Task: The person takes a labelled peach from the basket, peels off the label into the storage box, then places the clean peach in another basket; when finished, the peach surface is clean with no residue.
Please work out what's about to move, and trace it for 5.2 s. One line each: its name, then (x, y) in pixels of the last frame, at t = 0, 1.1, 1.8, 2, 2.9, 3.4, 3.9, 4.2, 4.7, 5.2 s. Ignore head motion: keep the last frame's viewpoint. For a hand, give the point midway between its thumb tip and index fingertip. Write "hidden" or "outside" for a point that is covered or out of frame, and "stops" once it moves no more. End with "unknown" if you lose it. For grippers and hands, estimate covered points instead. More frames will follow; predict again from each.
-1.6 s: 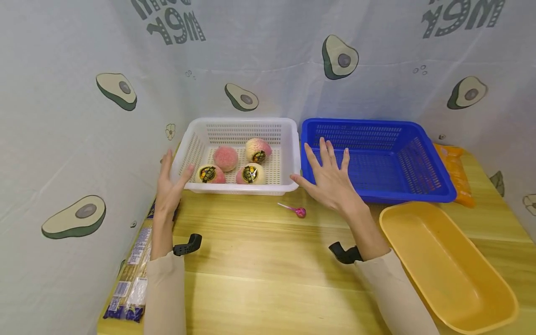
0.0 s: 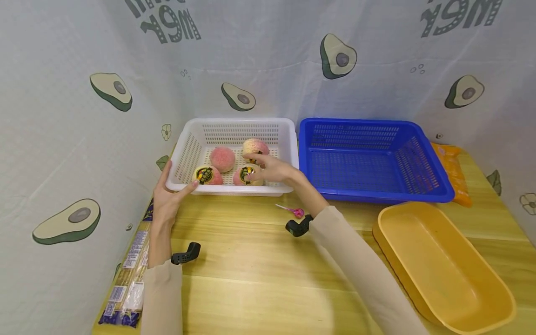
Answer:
pink and yellow peach: (247, 176) (247, 175) (257, 161) (266, 157) (313, 234) (310, 242) stops
black and gold fruit sticker: (247, 174) (246, 173) (259, 157) (269, 153) (316, 230) (312, 239) stops
left hand: (190, 171) (190, 172) (190, 171) (190, 172) (191, 173) (190, 173) (191, 174) (190, 173) (185, 172) (298, 228)
right hand: (253, 166) (251, 174) (263, 156) (272, 152) (319, 231) (316, 239) stops

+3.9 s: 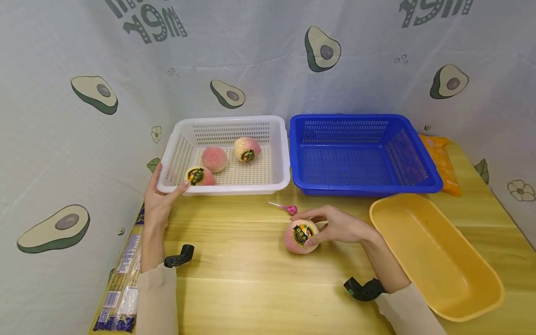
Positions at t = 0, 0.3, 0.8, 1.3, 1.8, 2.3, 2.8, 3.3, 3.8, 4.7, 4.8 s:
black and gold fruit sticker: (303, 234) (304, 235) (305, 234) (305, 234) (304, 235) (303, 236) (304, 237) (306, 237) (306, 237) (314, 237) (319, 233)
left hand: (181, 173) (180, 173) (174, 170) (289, 222) (308, 236) stops
right hand: (308, 234) (309, 235) (311, 233) (312, 233) (313, 232) (314, 229) (316, 229) (316, 229) (316, 229) (328, 231) (335, 228)

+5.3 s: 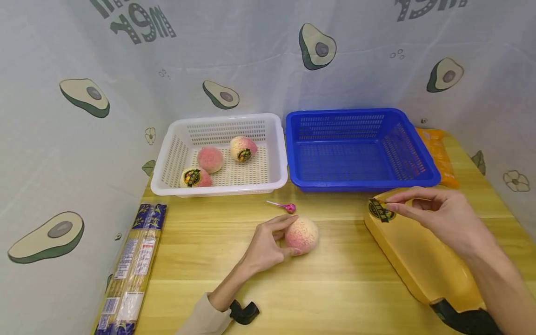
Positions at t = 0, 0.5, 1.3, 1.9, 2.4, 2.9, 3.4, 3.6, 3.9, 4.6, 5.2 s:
pink and yellow peach: (301, 235) (302, 235) (300, 235) (300, 235) (299, 234) (300, 233) (300, 233) (300, 232) (308, 224) (335, 91) (329, 115)
black and gold fruit sticker: (381, 210) (396, 217) (390, 216) stops
left hand: (308, 235) (309, 235) (309, 235) (308, 235) (308, 234) (308, 234) (308, 233) (308, 233) (317, 226) (329, 116) (325, 120)
right hand: (402, 205) (417, 208) (411, 214) (413, 192) (446, 154) (439, 163) stops

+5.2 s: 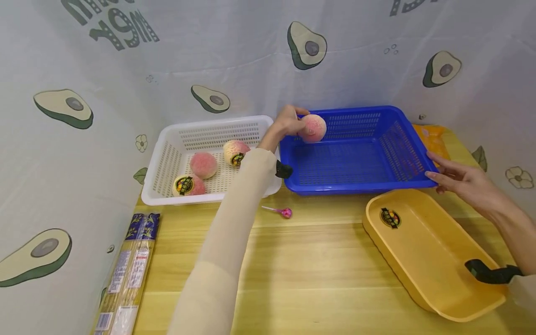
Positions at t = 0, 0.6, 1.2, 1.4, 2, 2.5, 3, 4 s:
pink and yellow peach: (312, 128) (316, 139) (315, 142) (317, 142) (309, 160) stops
left hand: (319, 121) (321, 132) (323, 135) (323, 135) (323, 129) (311, 101) (186, 129) (154, 193)

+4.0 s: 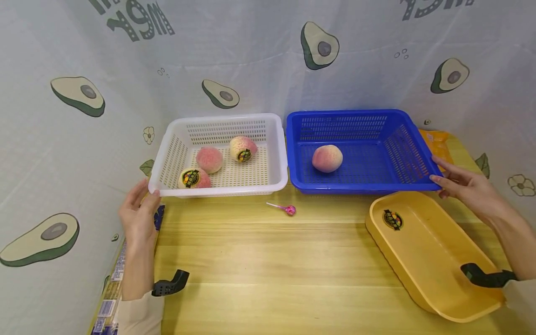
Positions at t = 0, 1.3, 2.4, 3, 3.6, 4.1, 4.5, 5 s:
pink and yellow peach: (243, 150) (243, 150) (243, 150) (243, 150) (242, 151) (237, 129) (251, 123) (293, 174)
right hand: (446, 168) (324, 101) (246, 138) (245, 147) (243, 147) (241, 121) (260, 110) (307, 163)

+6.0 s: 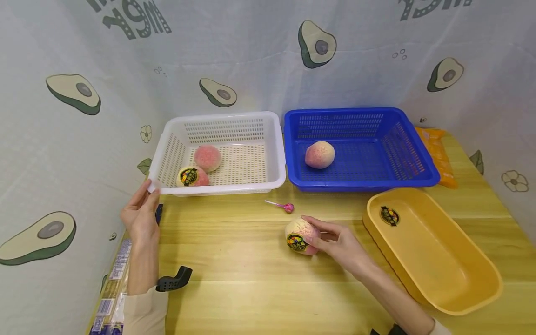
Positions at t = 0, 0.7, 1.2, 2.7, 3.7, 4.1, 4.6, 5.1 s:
left hand: (163, 184) (161, 185) (170, 187) (318, 232) (323, 232) stops
right hand: (315, 229) (318, 225) (322, 224) (329, 223) (326, 224) stops

